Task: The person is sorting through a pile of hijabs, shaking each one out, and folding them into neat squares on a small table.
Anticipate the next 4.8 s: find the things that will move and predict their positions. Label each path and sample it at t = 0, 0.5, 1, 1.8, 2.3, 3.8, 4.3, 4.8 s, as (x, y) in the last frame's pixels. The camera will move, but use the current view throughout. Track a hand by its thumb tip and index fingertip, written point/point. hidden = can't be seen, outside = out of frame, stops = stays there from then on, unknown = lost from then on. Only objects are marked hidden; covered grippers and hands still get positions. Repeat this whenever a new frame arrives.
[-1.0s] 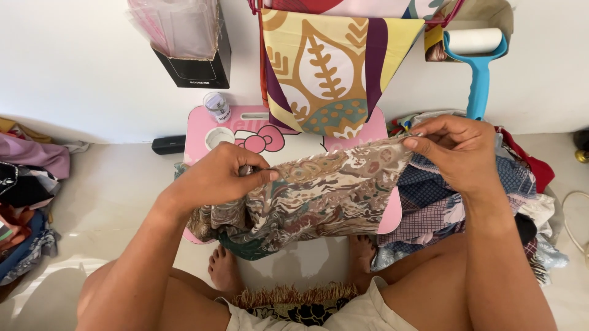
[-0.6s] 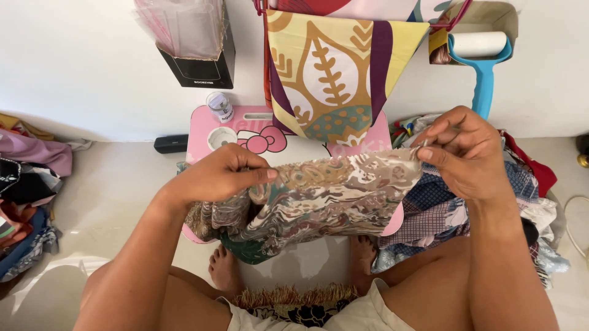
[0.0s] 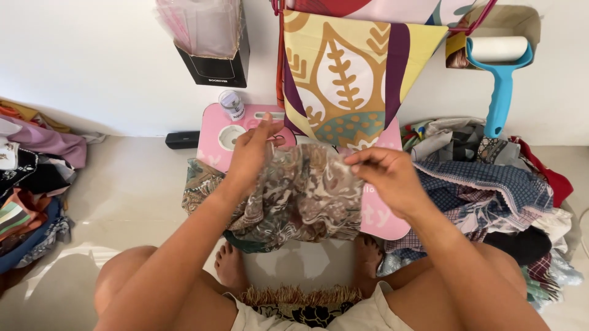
brown patterned hijab: (285, 198) (262, 204) (271, 198) (283, 215) stops
left hand: (269, 119)/(282, 126) (304, 159)/(293, 139) (335, 195)/(307, 150) (333, 183)/(333, 168) (329, 184)/(331, 176) (324, 173)/(331, 168) (330, 178)/(331, 173) (329, 181)/(329, 177)
right hand: (351, 171)/(345, 158) (311, 182)/(314, 189) (344, 156)/(342, 154) (343, 179)/(343, 180) (342, 179)/(342, 179) (347, 176)/(348, 158) (343, 180)/(346, 158) (343, 180)/(343, 164)

